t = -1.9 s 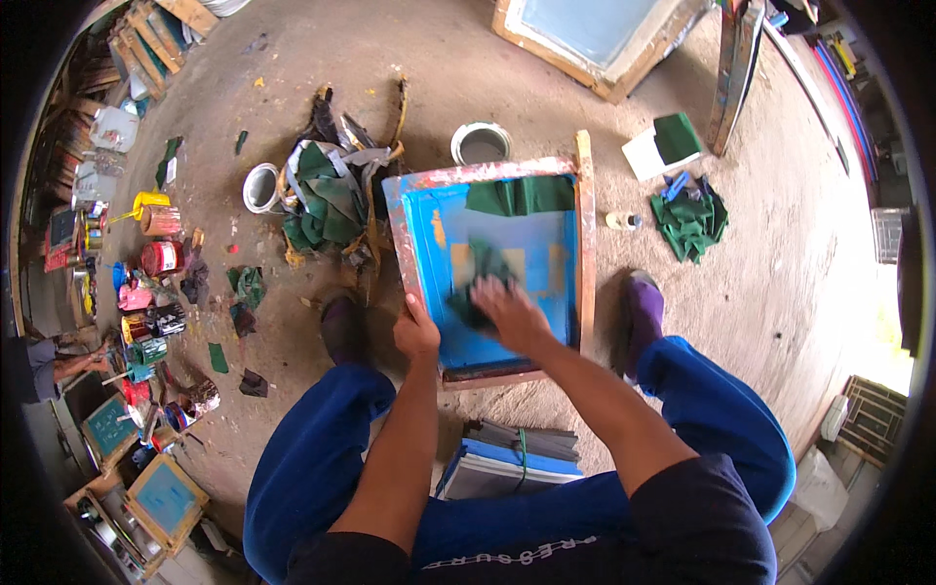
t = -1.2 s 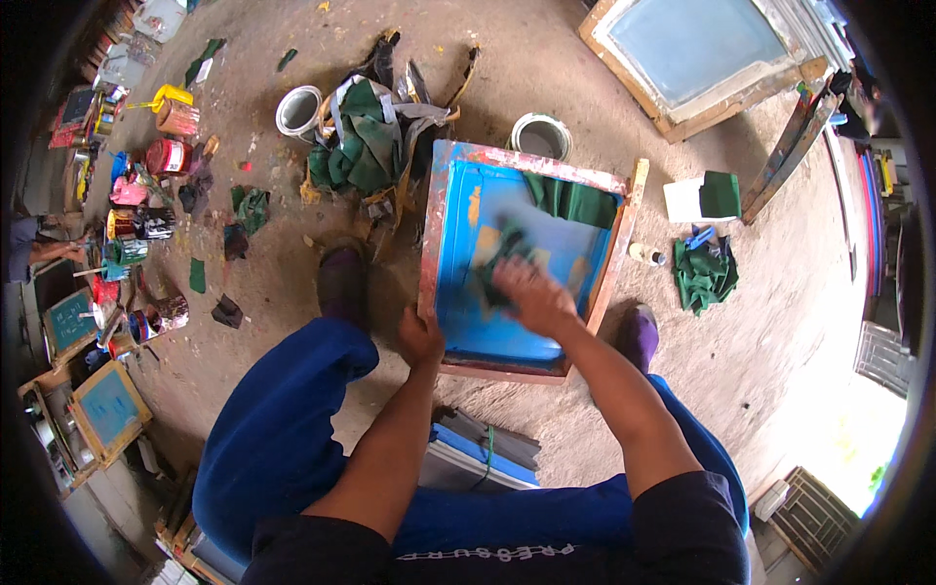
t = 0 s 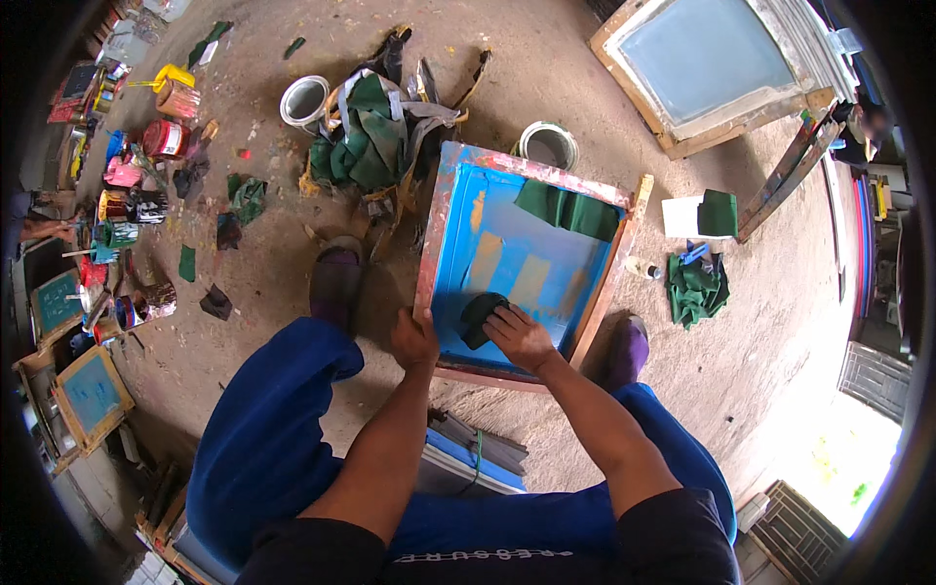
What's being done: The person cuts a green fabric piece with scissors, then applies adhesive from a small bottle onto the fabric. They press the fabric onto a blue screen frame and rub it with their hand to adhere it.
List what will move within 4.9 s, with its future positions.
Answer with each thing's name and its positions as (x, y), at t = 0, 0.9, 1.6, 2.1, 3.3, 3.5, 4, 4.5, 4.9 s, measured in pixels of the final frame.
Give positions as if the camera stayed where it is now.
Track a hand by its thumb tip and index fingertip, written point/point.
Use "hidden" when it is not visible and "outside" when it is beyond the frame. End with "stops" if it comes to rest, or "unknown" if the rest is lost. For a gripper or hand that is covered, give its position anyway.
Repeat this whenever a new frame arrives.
dark green wiping cloth: (483, 319) (485, 306) (494, 300) (554, 261) (566, 263) (469, 306) (532, 305) (474, 332) (489, 340)
right hand: (495, 336)/(488, 323) (490, 328)/(480, 291) (496, 322)/(491, 285) (518, 295)/(545, 268) (530, 294)/(554, 267) (479, 331)/(468, 298) (479, 336)/(503, 301) (472, 347)/(508, 321) (479, 346)/(518, 331)

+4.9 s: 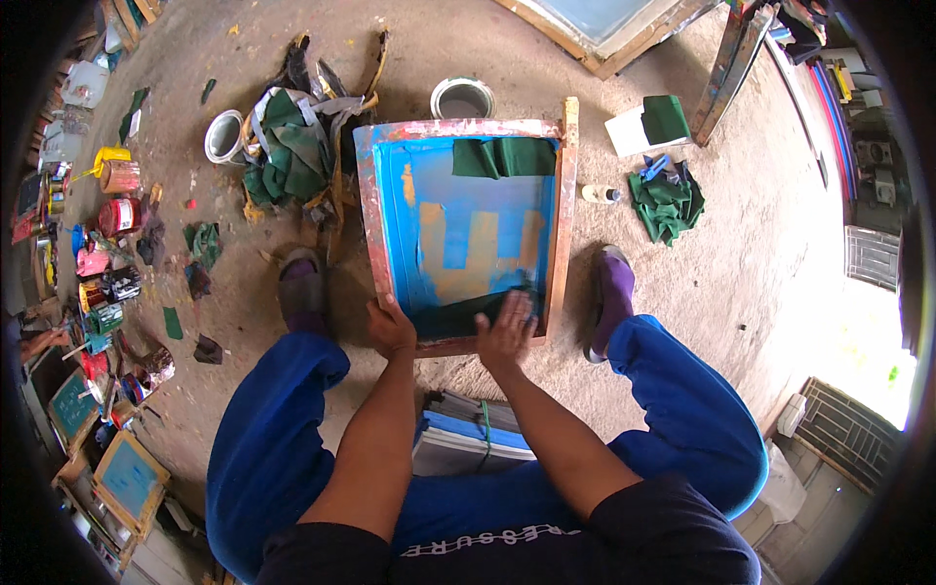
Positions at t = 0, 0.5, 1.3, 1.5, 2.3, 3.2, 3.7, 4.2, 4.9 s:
dark green wiping cloth: (471, 313) (478, 301) (462, 303) (486, 295) (481, 294) (495, 281) (508, 300) (440, 310) (431, 307)
right hand: (462, 322)/(496, 296) (458, 320)/(492, 292) (459, 324)/(491, 292) (471, 316)/(513, 291) (458, 322)/(493, 292) (460, 319)/(488, 287) (472, 318)/(503, 288) (444, 341)/(440, 299) (429, 340)/(426, 300)

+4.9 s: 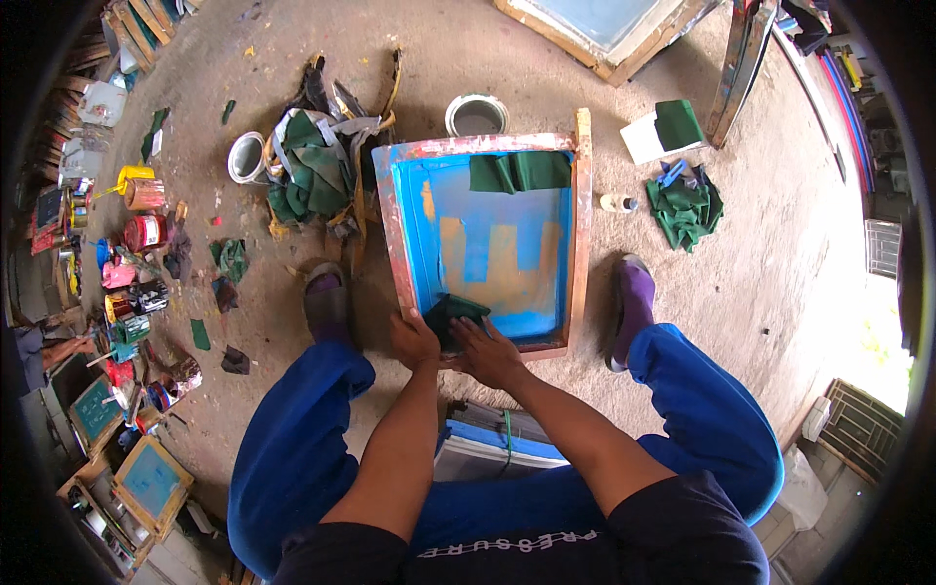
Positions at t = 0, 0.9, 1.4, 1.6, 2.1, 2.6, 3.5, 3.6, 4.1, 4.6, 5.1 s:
dark green wiping cloth: (455, 319) (448, 305) (445, 293) (433, 199) (433, 194) (437, 218) (434, 257) (435, 257) (463, 323) (444, 250) (545, 289)
right hand: (453, 351)/(450, 312) (449, 337)/(441, 299) (446, 332)/(437, 292) (425, 267)/(427, 222) (422, 255)/(423, 214) (435, 271)/(429, 235) (450, 266)/(440, 233) (443, 279)/(431, 240) (471, 347)/(456, 312) (442, 290)/(436, 247) (503, 306)/(541, 280)

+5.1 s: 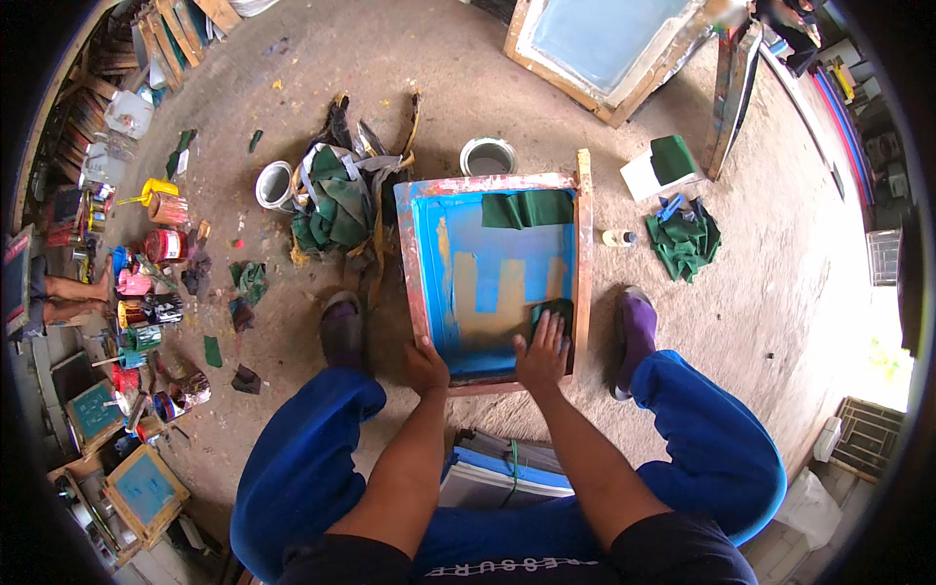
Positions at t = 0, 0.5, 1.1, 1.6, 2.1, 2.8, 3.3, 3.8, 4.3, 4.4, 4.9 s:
dark green wiping cloth: (551, 322) (530, 324) (529, 331) (529, 336) (541, 323) (491, 342) (520, 339) (552, 334) (499, 341) (489, 344) (553, 337)
left hand: (425, 336)/(416, 345) (428, 326)/(415, 338) (450, 329)/(407, 320) (455, 353)/(430, 340) (442, 352)/(416, 341) (437, 373)/(416, 362) stops
right hand: (511, 338)/(548, 314) (495, 350)/(523, 317) unknown

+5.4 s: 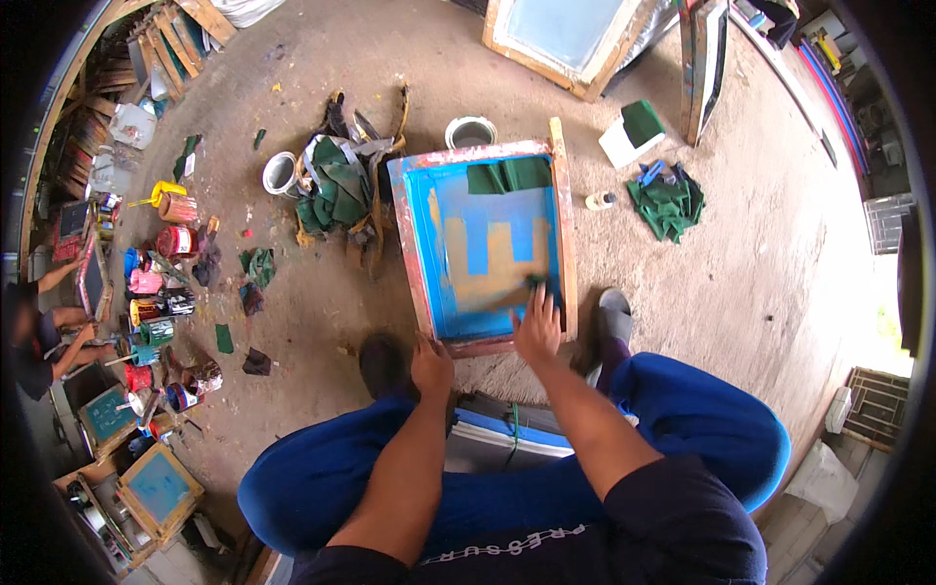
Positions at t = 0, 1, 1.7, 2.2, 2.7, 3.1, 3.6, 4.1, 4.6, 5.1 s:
dark green wiping cloth: (538, 288) (462, 315) (438, 228) (437, 216) (437, 213) (446, 240) (447, 241) (447, 272) (452, 296) (451, 269)
right hand: (511, 313)/(538, 289) (474, 344)/(467, 315) (439, 267)/(445, 238) (435, 250)/(444, 223) (432, 244)/(444, 217) (443, 269)/(448, 242) (444, 273)/(451, 244) (450, 301)/(453, 275) (461, 316)/(458, 289) (463, 301)/(456, 277)

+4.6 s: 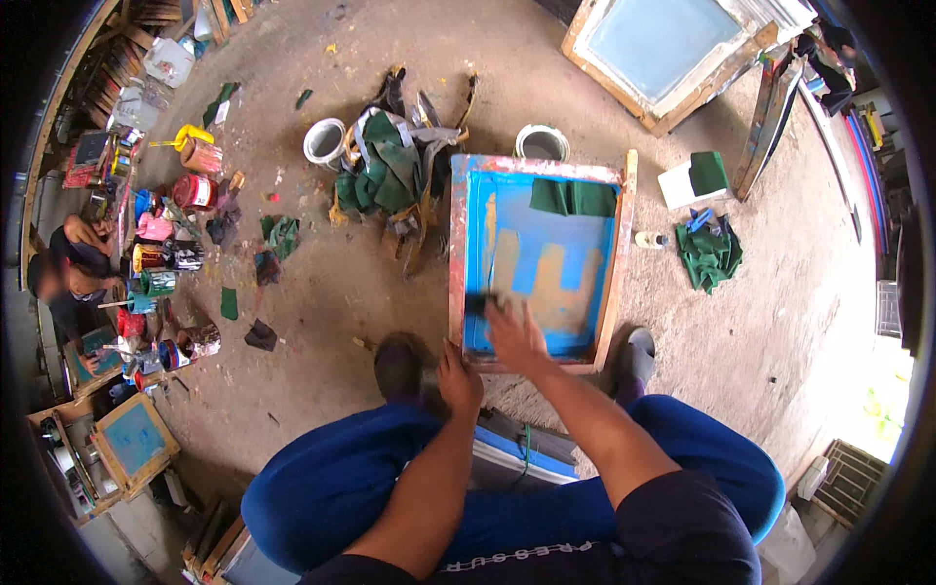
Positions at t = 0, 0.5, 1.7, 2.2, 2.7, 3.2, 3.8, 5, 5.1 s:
dark green wiping cloth: (484, 306) (488, 277) (531, 302) (524, 303) (521, 302) (518, 305) (531, 317) (534, 261) (555, 241)
left hand: (464, 361)/(446, 341) (464, 358)/(444, 340) (472, 324)/(452, 313) (505, 292)/(505, 297) (485, 278)/(487, 284) (502, 266)/(505, 263) (506, 271)/(490, 261) (461, 337)/(442, 324) (458, 341)/(440, 325)
right hand: (490, 328)/(492, 299) (494, 313)/(492, 286) (530, 312)/(531, 303) (533, 293)/(529, 290) (546, 299)/(554, 281) (527, 317)/(521, 301) (534, 316)/(531, 311) (508, 306)/(515, 268) (517, 278)/(539, 243)

